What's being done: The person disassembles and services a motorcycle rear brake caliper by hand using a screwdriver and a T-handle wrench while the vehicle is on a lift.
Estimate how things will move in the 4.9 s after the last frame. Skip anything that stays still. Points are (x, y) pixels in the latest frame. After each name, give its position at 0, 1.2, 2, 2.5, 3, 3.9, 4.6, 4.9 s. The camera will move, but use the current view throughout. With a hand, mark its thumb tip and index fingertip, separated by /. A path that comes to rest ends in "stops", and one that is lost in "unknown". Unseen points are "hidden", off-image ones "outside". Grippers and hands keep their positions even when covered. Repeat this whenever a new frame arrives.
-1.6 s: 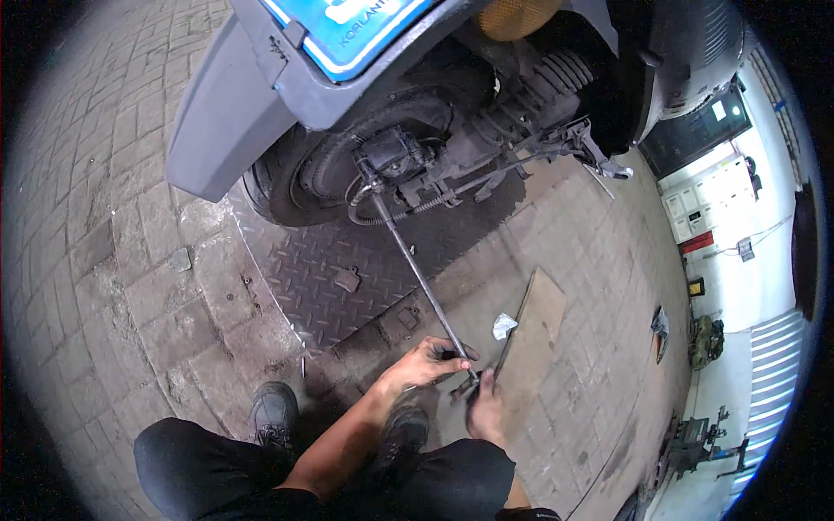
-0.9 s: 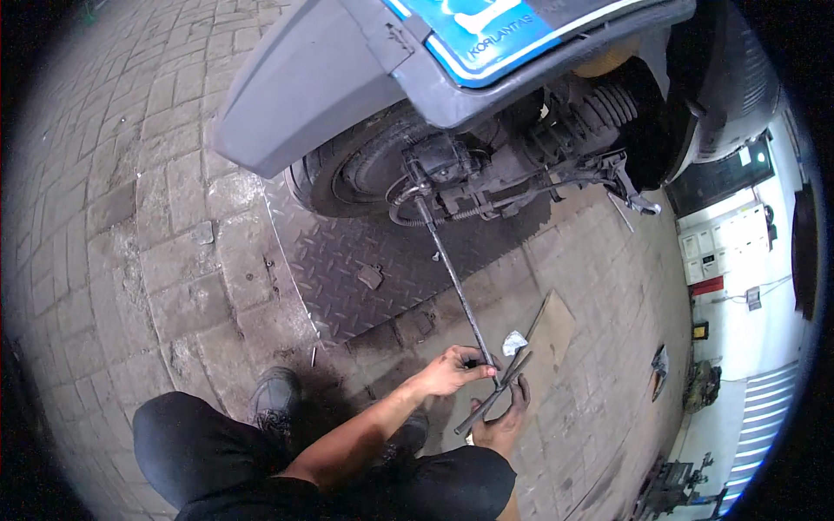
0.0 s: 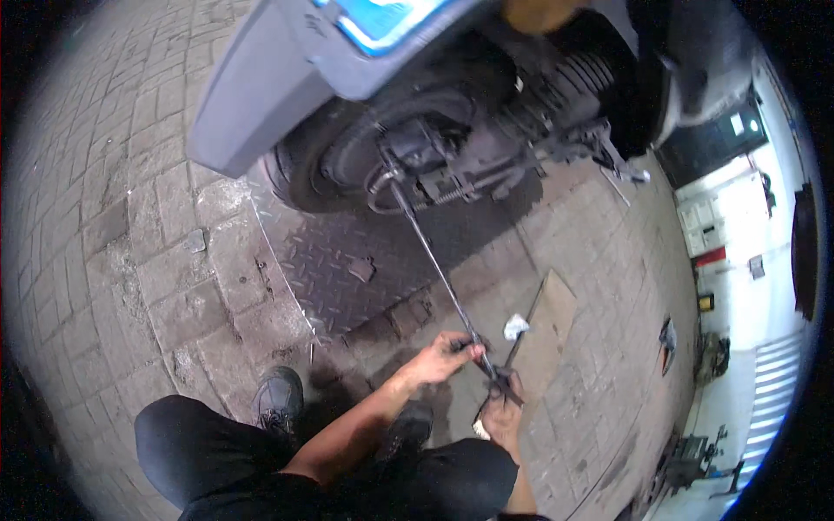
T-handle socket wrench: (451, 289) (440, 302) (449, 297) (484, 275) (497, 262) (502, 261) (498, 259) (492, 268)
left hand: (481, 345)/(482, 349) (566, 373)/(578, 350) (462, 266)/(437, 263) (468, 222)/(471, 223) (513, 311)/(520, 310) (534, 314)/(529, 320) (511, 323)/(498, 292) (519, 442)/(545, 399)
right hand: (490, 393)/(491, 382) (441, 364)/(433, 366) (475, 372)/(471, 374) (498, 346)/(505, 341) (551, 325)/(525, 317) (532, 358)/(563, 338) (526, 340)/(547, 320) (522, 346)/(544, 329)

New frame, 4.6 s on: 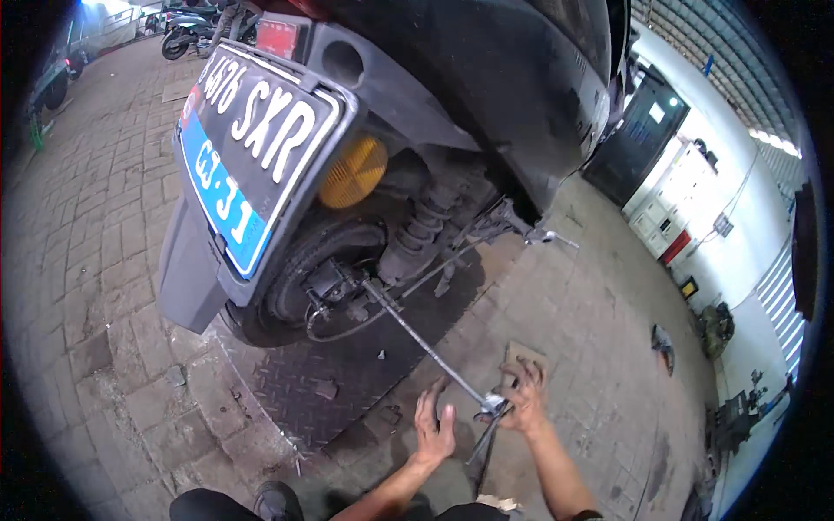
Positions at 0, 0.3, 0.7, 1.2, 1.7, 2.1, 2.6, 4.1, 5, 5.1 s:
T-handle socket wrench: (438, 356) (435, 365) (442, 371) (425, 361) (453, 346) (466, 375) (446, 367) (441, 351) (461, 358) (452, 354)
left hand: (457, 407)/(442, 384) (489, 501)/(507, 460) (559, 445)/(569, 423) (566, 409)/(571, 390) (594, 415)/(591, 385) (465, 326)/(441, 314) (394, 302)/(407, 309) (555, 475)/(568, 453) (579, 450)/(580, 437) (575, 452)/(576, 436)
right hand: (485, 415)/(499, 393) (483, 421)/(499, 402) (458, 417)/(474, 409) (493, 414)/(476, 418) (513, 418)/(500, 423) (502, 399)/(491, 408) (477, 416)/(489, 414) (494, 409)/(502, 410) (512, 408)/(518, 408) (508, 408)/(515, 408)

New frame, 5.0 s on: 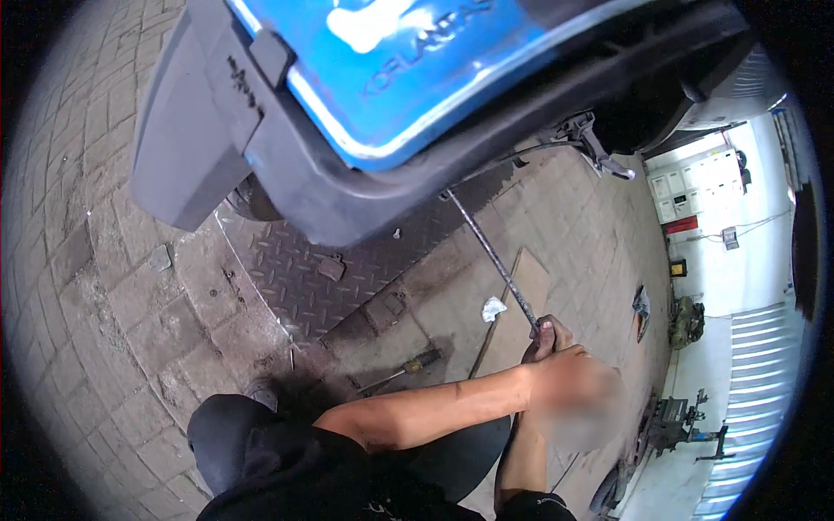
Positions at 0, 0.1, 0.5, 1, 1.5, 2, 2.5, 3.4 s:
T-handle socket wrench: (498, 264) (489, 257) (475, 269) (411, 287) (419, 286) (423, 298) (449, 320) hidden
left hand: (592, 407)/(598, 395) (587, 407)/(594, 392) (429, 242)/(419, 238) (372, 228)/(377, 233) (478, 439)/(509, 397) (520, 420)/(545, 405) (495, 345)/(485, 313) unknown
right hand: (533, 334)/(539, 335) (530, 333)/(536, 335) (513, 348)/(516, 346) (445, 358)/(455, 356) (450, 356)/(455, 354) (459, 361)/(456, 364) (462, 367)/(470, 359) (393, 457)/(412, 408)

